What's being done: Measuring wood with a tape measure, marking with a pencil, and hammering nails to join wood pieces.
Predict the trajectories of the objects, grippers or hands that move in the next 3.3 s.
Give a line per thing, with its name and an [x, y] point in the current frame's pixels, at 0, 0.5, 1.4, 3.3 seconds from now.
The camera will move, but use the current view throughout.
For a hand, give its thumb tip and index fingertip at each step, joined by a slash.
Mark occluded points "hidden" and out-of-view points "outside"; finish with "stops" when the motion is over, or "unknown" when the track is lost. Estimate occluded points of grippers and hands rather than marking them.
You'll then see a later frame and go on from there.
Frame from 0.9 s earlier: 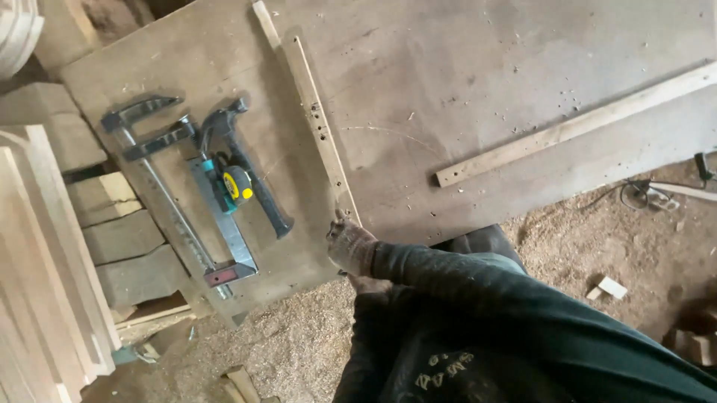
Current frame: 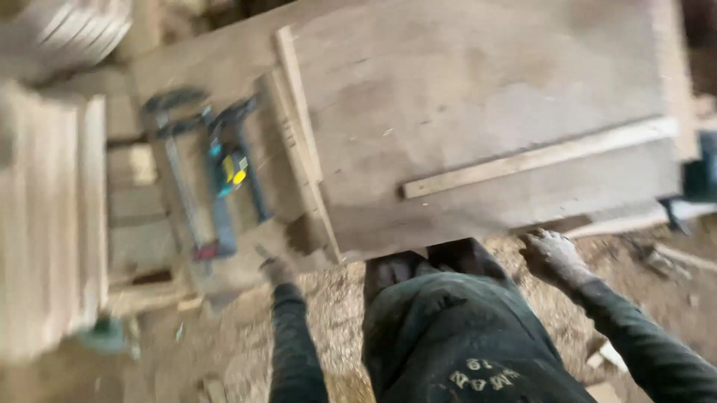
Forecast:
teal power saw: [699, 179] [699, 179] outside hidden
right hand: [519, 248]/[515, 234] [490, 276]/[498, 273] [657, 131]/[659, 123] unknown

